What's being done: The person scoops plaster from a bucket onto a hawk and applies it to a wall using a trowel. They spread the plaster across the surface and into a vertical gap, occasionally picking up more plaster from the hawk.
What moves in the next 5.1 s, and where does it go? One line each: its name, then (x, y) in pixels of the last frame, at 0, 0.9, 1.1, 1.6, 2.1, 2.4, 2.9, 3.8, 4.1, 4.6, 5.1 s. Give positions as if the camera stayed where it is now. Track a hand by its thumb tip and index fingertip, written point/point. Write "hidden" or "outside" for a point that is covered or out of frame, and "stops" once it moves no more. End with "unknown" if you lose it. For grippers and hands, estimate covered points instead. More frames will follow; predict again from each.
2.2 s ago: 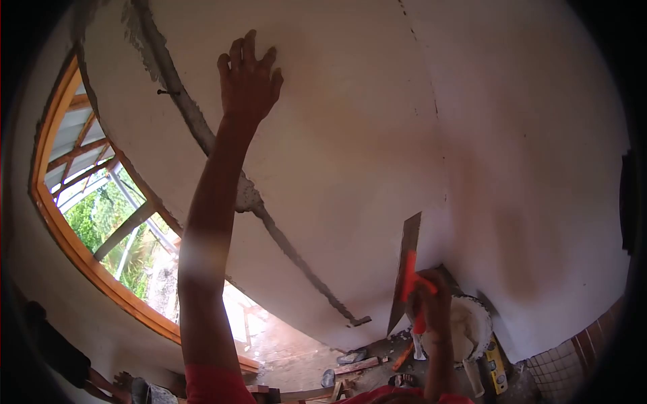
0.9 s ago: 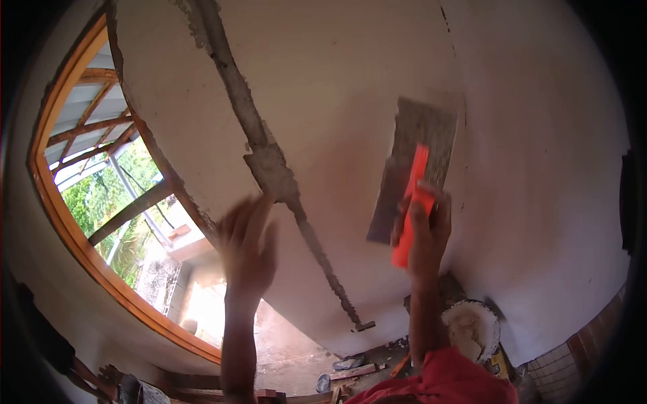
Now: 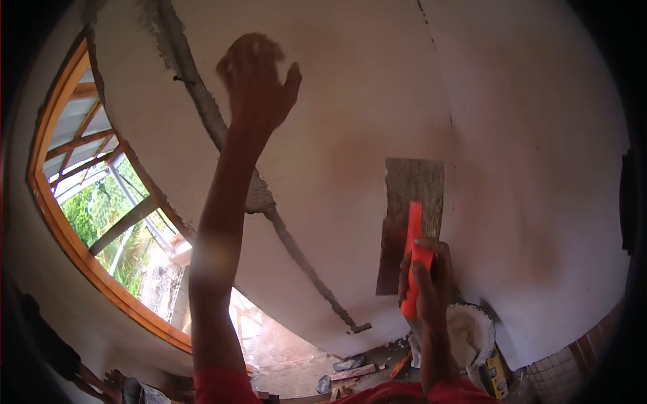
metal plastering trowel with orange handle: (412, 228) (208, 63) (230, 63) (341, 37) (238, 121) (279, 107) (365, 132) (328, 140) (410, 125) (238, 127) (228, 128)
left hand: (288, 70)/(276, 52) (248, 380)/(251, 384) (250, 377)/(254, 380) (252, 378)/(257, 377) (246, 389)/(253, 382) (255, 381)/(263, 383) (252, 378)/(261, 383) stops
right hand: (415, 262)/(420, 243) (191, 83)/(203, 60) (218, 70)/(224, 50) (326, 50)/(336, 33) (229, 140)/(238, 117) (273, 126)/(282, 106) (358, 151)/(360, 139) (329, 157)/(334, 142) (395, 139)/(401, 125) (229, 141)/(237, 123) (213, 118)/(222, 107)

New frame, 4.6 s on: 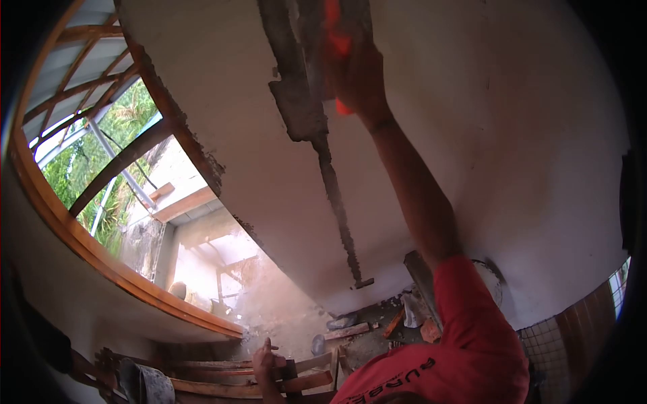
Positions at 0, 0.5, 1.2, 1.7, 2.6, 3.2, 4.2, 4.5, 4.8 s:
metal plastering trowel with orange handle: (335, 28) (320, 27) outside outside outside outside (343, 77) (363, 76) (464, 82)
left hand: (267, 339)/(276, 350) (266, 339)/(274, 349) (265, 344)/(276, 346) (269, 341)/(273, 345) (276, 344)/(272, 338) (272, 337)/(275, 336) (266, 340)/(273, 349) stops
right hand: (320, 40)/(331, 26) (311, 9)/(315, 4) outside outside outside outside (334, 105)/(338, 89) (358, 100)/(363, 85) (453, 90)/(460, 81)

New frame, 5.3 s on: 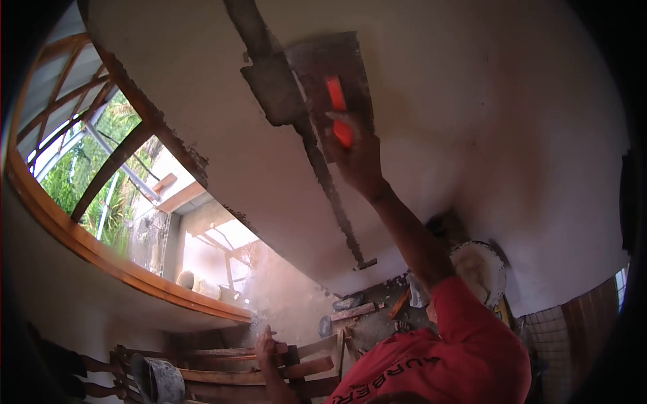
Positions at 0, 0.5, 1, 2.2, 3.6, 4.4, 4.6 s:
metal plastering trowel with orange handle: (336, 99) (412, 89) (473, 127) (434, 135) (365, 174) (431, 154) (433, 162)
right hand: (330, 131)/(333, 114) (403, 111)/(408, 97) (463, 155)/(471, 138) (419, 152)/(433, 137) (365, 197)/(376, 179) (423, 170)/(435, 162) (418, 178)/(431, 170)

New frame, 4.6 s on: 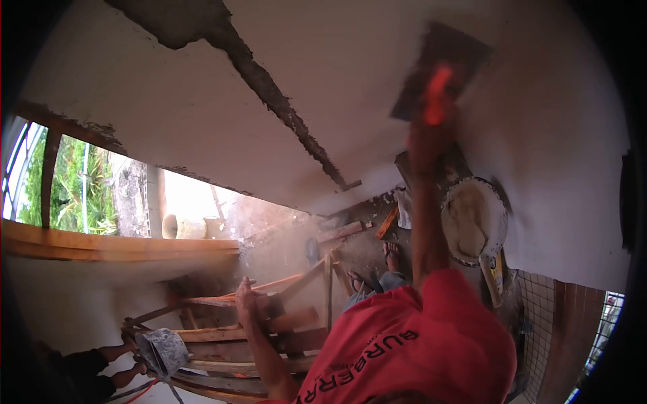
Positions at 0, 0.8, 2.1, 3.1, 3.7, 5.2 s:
metal plastering trowel with orange handle: (440, 79) (485, 75) (379, 129) (354, 135) (425, 111) (371, 177)
right hand: (417, 99)/(436, 89) (463, 87)/(479, 83) (376, 153)/(386, 140) (349, 160)/(362, 148) (419, 130)/(428, 122) (374, 182)/(370, 177)

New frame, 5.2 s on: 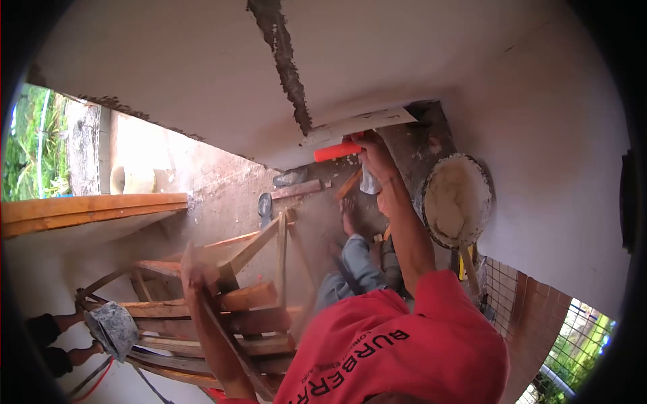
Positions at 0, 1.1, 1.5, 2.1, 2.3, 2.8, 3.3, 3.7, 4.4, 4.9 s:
metal plastering trowel with orange handle: (354, 131) (329, 106) (403, 106) (365, 157) (374, 131) (332, 93) (406, 104) (327, 101) (325, 104) (387, 96)
right hand: (357, 138)/(352, 131) (339, 112)/(332, 107) (409, 111)/(400, 104) (367, 167)/(364, 171) (359, 145)/(358, 149) (320, 120)/(325, 114) (383, 115)/(382, 117) (321, 125)/(326, 119) (324, 129)/(330, 124) (367, 118)/(369, 118)

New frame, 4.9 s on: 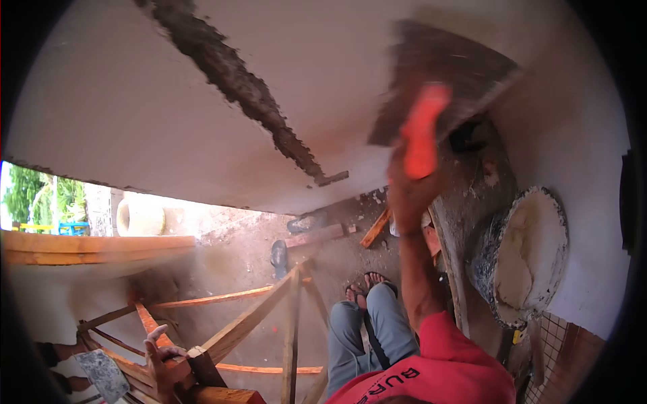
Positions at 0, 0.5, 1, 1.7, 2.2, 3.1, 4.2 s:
metal plastering trowel with orange handle: (433, 96) (379, 47) (465, 51) (547, 33) outside hidden hidden
left hand: (143, 338)/(163, 328) (143, 341)/(162, 330) (151, 337)/(167, 328) (149, 335)/(171, 331) stops
right hand: (402, 140)/(405, 140) (363, 99)/(374, 99) (433, 99)/(446, 97) (532, 49)/(531, 59) outside unknown

